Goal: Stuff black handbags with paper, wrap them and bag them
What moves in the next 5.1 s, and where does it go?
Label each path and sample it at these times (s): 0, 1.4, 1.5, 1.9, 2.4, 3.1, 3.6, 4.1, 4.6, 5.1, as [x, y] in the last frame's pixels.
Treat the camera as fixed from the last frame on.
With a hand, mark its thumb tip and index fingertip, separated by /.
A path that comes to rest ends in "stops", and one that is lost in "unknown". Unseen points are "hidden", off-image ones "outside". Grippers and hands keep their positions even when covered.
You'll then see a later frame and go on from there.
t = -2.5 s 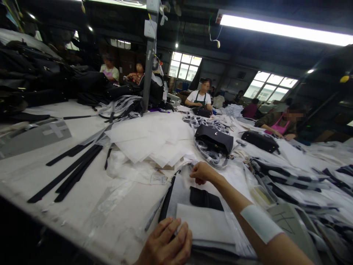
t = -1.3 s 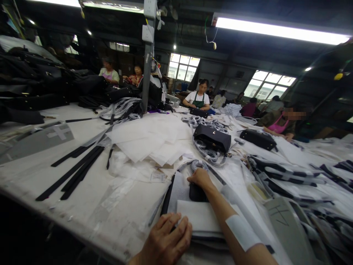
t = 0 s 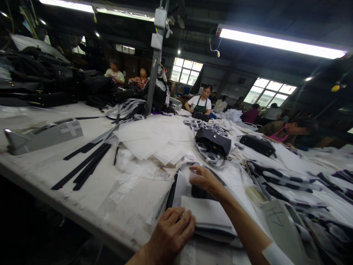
translucent foam strip: hidden [201, 192] [201, 192] [201, 192] [201, 192] [192, 191] outside outside outside [198, 215]
left hand: [190, 228]/[196, 220] [185, 220]/[196, 215] [184, 219]/[196, 213] [186, 216]/[200, 207] [189, 223]/[198, 222] [194, 226]/[199, 222] [195, 227]/[201, 221] [190, 223]/[199, 220] [188, 223]/[195, 220] [189, 235]/[197, 225]

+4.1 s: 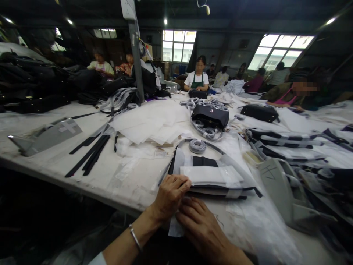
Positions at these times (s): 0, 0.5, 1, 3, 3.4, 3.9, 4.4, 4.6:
translucent foam strip: [176, 227] [186, 218] [186, 178] hidden [188, 167] [186, 165] [186, 169] [187, 170]
left hand: [185, 186]/[193, 183] [184, 187]/[190, 184] [184, 194]/[191, 187] unknown
right hand: [185, 229]/[176, 219] [190, 231]/[184, 233] [193, 183]/[189, 186] unknown

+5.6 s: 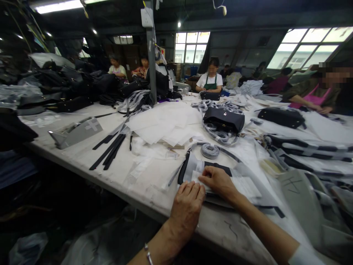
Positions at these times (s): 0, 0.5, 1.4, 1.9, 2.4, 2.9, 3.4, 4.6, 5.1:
left hand: [199, 196]/[205, 187] [194, 194]/[204, 187] [195, 195]/[203, 187] [193, 193]/[204, 188] [199, 196]/[205, 188] [201, 196]/[205, 188] [200, 195]/[204, 187] [195, 193]/[203, 185] [198, 194]/[204, 186]
right hand: [202, 177]/[205, 180] [213, 168]/[214, 167] unknown

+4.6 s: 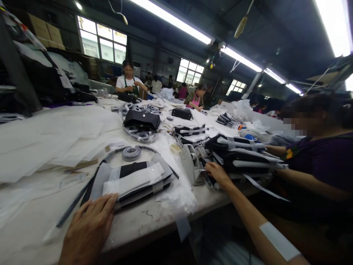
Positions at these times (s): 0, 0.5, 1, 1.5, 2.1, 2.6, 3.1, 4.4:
black handbag wrapped in white foam: [132, 180] [132, 180] [132, 180] [132, 180] [132, 180] [132, 180] [135, 181] [130, 204]
translucent foam strip: [112, 183] [112, 183] [109, 184] [110, 186] [110, 187] [109, 187] [113, 201] [101, 219]
left hand: [106, 212]/[117, 196] [108, 210]/[117, 196] [106, 210]/[117, 196] [110, 210]/[118, 197] [106, 209]/[116, 195] [106, 208]/[118, 196] [120, 180]/[119, 176] [93, 185]/[91, 178]

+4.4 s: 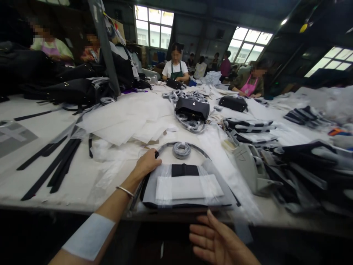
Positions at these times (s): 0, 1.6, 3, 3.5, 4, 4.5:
black handbag wrapped in white foam: [186, 185] [209, 167] hidden hidden [263, 146] [263, 146]
translucent foam strip: [164, 188] [192, 173] hidden hidden hidden hidden
right hand: [209, 209]/[199, 220] [224, 175]/[219, 177] unknown

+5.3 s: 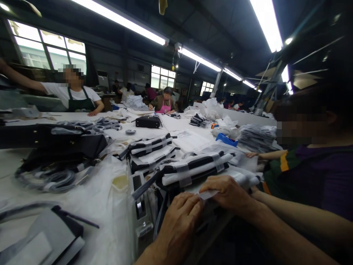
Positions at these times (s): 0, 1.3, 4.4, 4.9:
long white foam strip: [206, 194] [193, 195] [186, 197] [186, 196]
left hand: [200, 213]/[207, 204] [204, 218]/[208, 205] [209, 213]/[206, 211] [202, 216]/[203, 214]

